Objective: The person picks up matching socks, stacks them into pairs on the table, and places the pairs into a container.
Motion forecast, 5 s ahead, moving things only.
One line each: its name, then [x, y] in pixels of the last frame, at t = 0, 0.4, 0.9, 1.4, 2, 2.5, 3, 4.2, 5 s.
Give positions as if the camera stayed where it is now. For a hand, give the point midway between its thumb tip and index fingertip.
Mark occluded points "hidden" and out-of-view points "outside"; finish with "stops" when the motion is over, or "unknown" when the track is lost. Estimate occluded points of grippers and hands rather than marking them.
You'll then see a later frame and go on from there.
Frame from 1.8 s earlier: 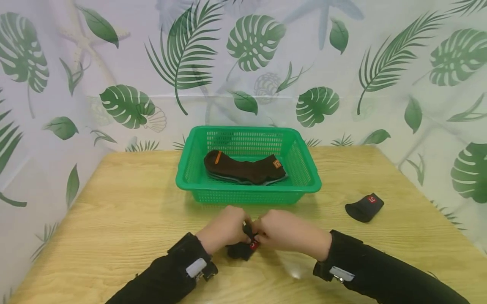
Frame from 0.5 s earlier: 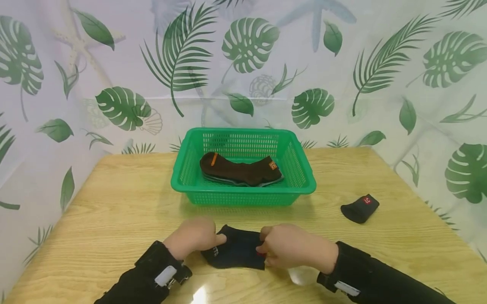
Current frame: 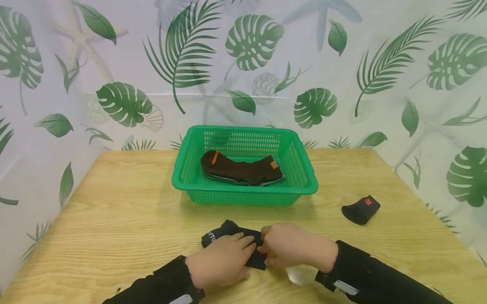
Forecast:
navy sock with red logo: [361, 210] [361, 210] [361, 210] [361, 210] [361, 210] [361, 210] hidden [250, 228] [252, 221]
left hand: [261, 251] [234, 240] [207, 239] [230, 263] [222, 259] [232, 263] [223, 254] [253, 210] [245, 209]
right hand: [273, 250] [274, 250] [288, 254] [264, 271] [274, 273] [289, 244] unknown

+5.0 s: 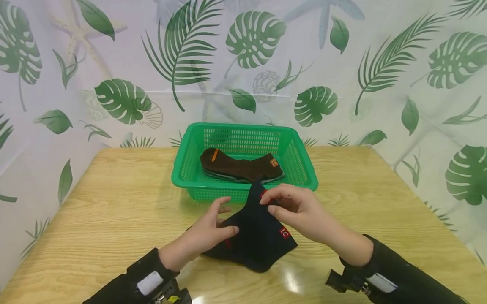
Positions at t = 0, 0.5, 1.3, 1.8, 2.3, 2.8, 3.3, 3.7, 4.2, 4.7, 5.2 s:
navy sock with red logo: [251, 258] [251, 258] [251, 258] hidden hidden hidden hidden hidden hidden [246, 219] [246, 210]
navy sock with red logo: [253, 220] [263, 212] [245, 238] [242, 242] [242, 243] [242, 239] [242, 239] [242, 239] [242, 240] [243, 211] [243, 203]
left hand: [245, 207] [252, 224] [215, 220] [214, 221] [215, 223] [247, 251] [242, 247] [215, 210] [211, 221] [206, 196] [207, 191]
right hand: [271, 201] [291, 186] [295, 223] [289, 227] [287, 228] [260, 251] [259, 262] [289, 222] [288, 228] [297, 202] [296, 193]

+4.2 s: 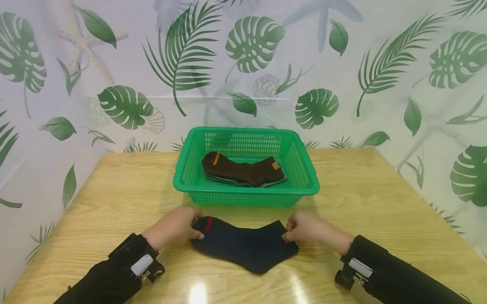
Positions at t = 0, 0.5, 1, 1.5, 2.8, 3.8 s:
navy sock with red logo: hidden [246, 225] [245, 214] [248, 271] hidden hidden
navy sock with red logo: [244, 244] [244, 214] [244, 206] [246, 261] [242, 207] [243, 213]
left hand: [213, 225] [207, 200] [209, 194] unknown
right hand: [291, 232] [298, 205] [298, 196] [309, 230] [274, 188] [263, 216]

